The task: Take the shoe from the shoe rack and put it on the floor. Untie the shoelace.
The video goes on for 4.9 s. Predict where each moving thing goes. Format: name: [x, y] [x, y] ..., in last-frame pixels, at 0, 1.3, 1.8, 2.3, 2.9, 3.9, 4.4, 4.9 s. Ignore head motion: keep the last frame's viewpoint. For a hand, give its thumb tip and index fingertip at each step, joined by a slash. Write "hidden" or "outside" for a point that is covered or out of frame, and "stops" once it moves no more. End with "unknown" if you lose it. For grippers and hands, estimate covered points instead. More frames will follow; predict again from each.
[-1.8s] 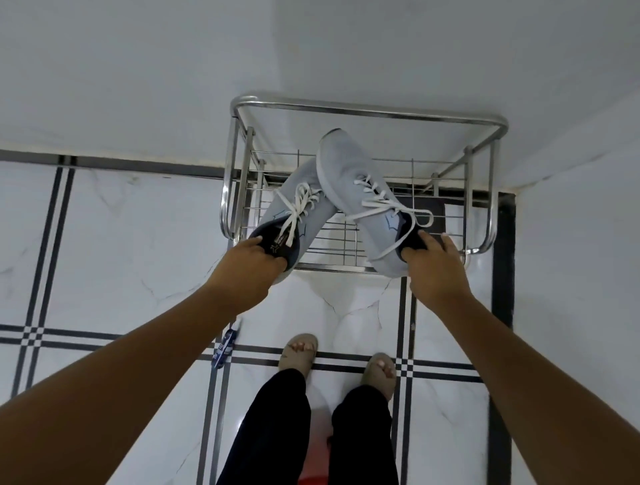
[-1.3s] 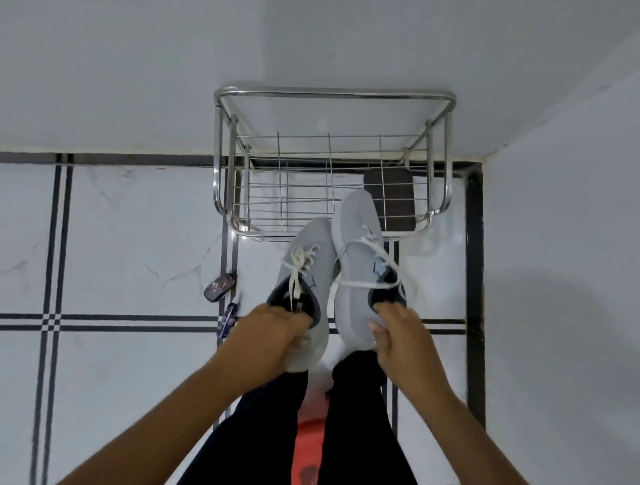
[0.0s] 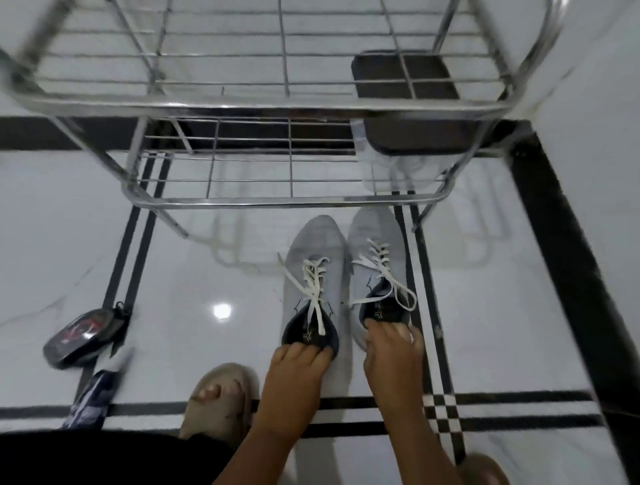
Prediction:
grey sneaker: [315, 290] [294, 414] [301, 417] [296, 421] [292, 425] [287, 420] [284, 424] [280, 429]
grey sneaker: [379, 275] [372, 386] stops
white shoelace: [313, 288] [297, 396] [305, 399] [300, 396] [289, 408] [282, 415] [285, 396] [288, 402]
left hand: [313, 397]/[331, 369] [273, 428]/[279, 429] [293, 424]/[298, 422] [223, 383]/[212, 385] [265, 434]/[260, 414] [170, 404]/[170, 386] [269, 443]/[259, 439] [256, 441]/[254, 443]
right hand: [375, 348]/[366, 326] [315, 356]/[311, 370] [322, 441]/[310, 441] [368, 375]/[366, 380] [323, 439]/[323, 463] [324, 437]/[320, 450] [284, 446]/[279, 430] [275, 441]/[277, 425]

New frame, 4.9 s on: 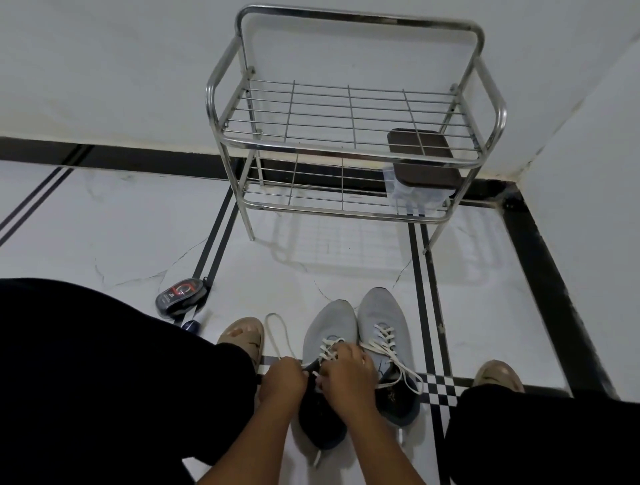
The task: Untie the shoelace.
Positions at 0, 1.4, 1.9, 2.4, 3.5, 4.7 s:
grey sneaker: [320, 368] [322, 374] [320, 377] [323, 378] [326, 384] [332, 388]
white shoelace: [328, 349] [323, 354] [315, 357] [320, 359] [324, 364] [331, 365]
left hand: [304, 372]/[300, 378] [307, 343]/[310, 360] [280, 346]/[286, 341] [278, 333]/[284, 341] [312, 375]/[314, 387] [307, 373]/[308, 379]
right hand: [318, 372]/[318, 366] [345, 391]/[341, 394] [349, 385]/[353, 398] [352, 388]/[356, 400] [346, 369]/[345, 376] [357, 358]/[343, 357]

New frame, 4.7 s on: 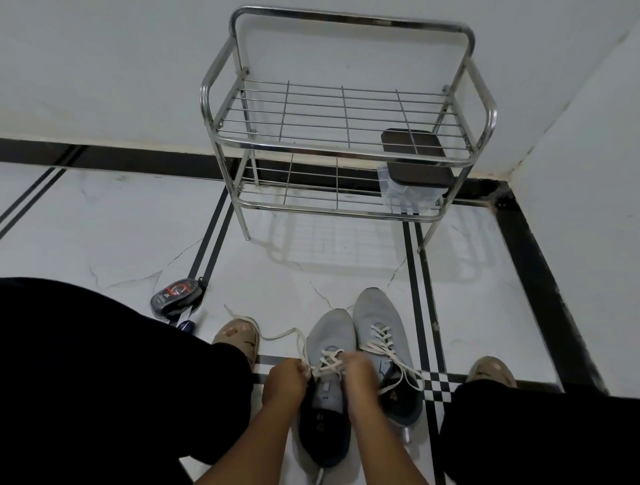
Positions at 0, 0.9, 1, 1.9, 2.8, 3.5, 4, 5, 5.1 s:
grey sneaker: [328, 386] [325, 385] [319, 387] [328, 395] [328, 396] [325, 399] [328, 400] stops
white shoelace: [327, 363] [325, 364] [325, 362] [330, 367] [335, 369] [328, 370] [327, 372] [333, 374] [333, 375]
left hand: [303, 371]/[304, 377] [302, 373]/[304, 376] [302, 374]/[305, 375] [332, 380]/[331, 377] [333, 369]/[328, 365] [307, 351]/[312, 359] [310, 379]/[307, 378] [309, 381]/[310, 383] [311, 382]/[310, 384]
right hand: [353, 355]/[339, 354] [334, 352]/[332, 360] [325, 384]/[324, 392] [343, 388]/[344, 400] [347, 387]/[340, 398] [349, 395]/[346, 405] [355, 396]/[349, 388] [391, 349]/[382, 343] [384, 331]/[375, 339]

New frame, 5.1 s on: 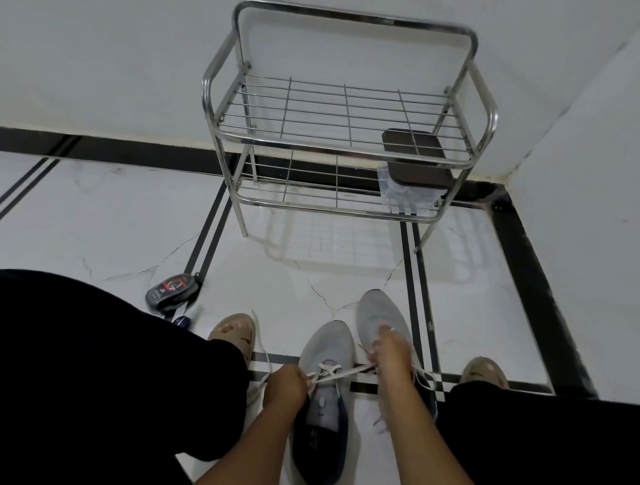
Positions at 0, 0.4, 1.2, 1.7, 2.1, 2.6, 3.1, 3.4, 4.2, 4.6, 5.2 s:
white shoelace: [329, 373] [326, 373] [321, 370] [312, 372] [329, 387] [331, 384] [307, 371] [318, 372] [311, 370] [322, 379] [324, 379]
left hand: [307, 379]/[306, 382] [303, 380]/[303, 382] [315, 360]/[308, 371] [262, 353]/[271, 347] [311, 368]/[311, 368] [319, 368]/[316, 366] [288, 360]/[289, 359] [295, 340]/[275, 334] [297, 375]/[298, 377] [308, 379]/[301, 386] [303, 380]/[300, 382]
right hand: [380, 330]/[372, 337] [371, 341]/[362, 345] [345, 402]/[341, 410] [342, 402]/[336, 398] [340, 405]/[339, 409] [345, 405]/[341, 413] [345, 401]/[337, 408] [352, 402]/[350, 408] [319, 379]/[316, 370] [350, 361]/[354, 366] [347, 336]/[342, 343]

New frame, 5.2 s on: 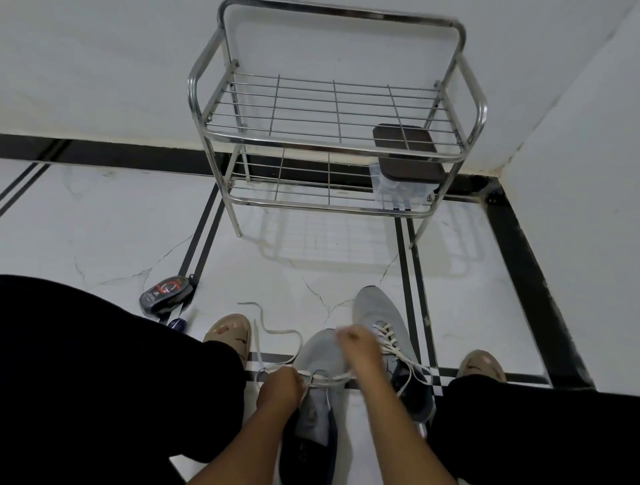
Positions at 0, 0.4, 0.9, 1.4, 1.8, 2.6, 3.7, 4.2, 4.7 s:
left hand: [299, 379]/[296, 382] [300, 382]/[296, 385] [299, 388]/[296, 388] [294, 384]/[288, 388] [305, 380]/[296, 378] [306, 373]/[308, 379] [314, 380]/[315, 379] [309, 354]/[299, 355] [314, 383]/[314, 385]
right hand: [342, 334]/[337, 341] [355, 334]/[344, 336] [336, 351]/[332, 356] [364, 326]/[360, 334] [324, 410]/[332, 410] [332, 399]/[331, 412] [343, 398]/[340, 407] [342, 400]/[341, 406] [345, 404]/[344, 411]

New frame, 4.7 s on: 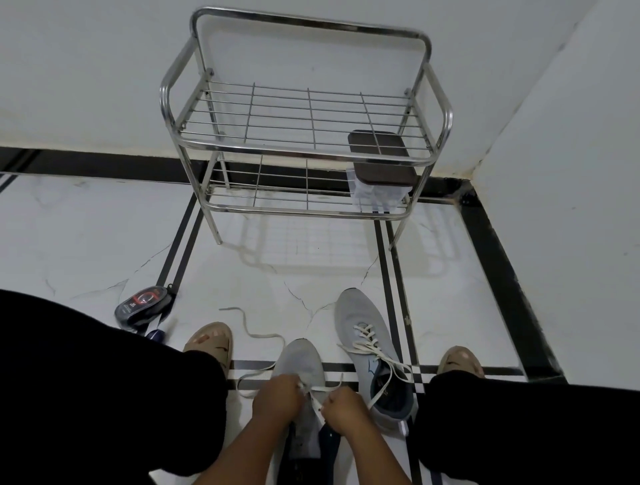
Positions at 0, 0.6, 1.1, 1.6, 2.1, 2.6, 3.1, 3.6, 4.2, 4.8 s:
white shoelace: [303, 386] [243, 352] [258, 363] [313, 347] [307, 344] [327, 356] [306, 359] [302, 384] [352, 308] [329, 302]
left hand: [298, 387]/[298, 389] [284, 362]/[277, 349] [284, 401]/[277, 402] [278, 395]/[273, 395] [279, 395]/[277, 397] [280, 393]/[277, 395] [284, 393]/[284, 397] [277, 393]/[274, 392] [339, 326]/[328, 346] [268, 238]/[275, 245]
right hand: [329, 406]/[328, 413] [328, 399]/[324, 403] [298, 397]/[293, 397] [360, 327]/[352, 326] [313, 385]/[310, 378] [369, 332]/[366, 327] [312, 387]/[317, 379] [310, 412]/[313, 418] [383, 276]/[378, 278] [349, 318]/[338, 327]

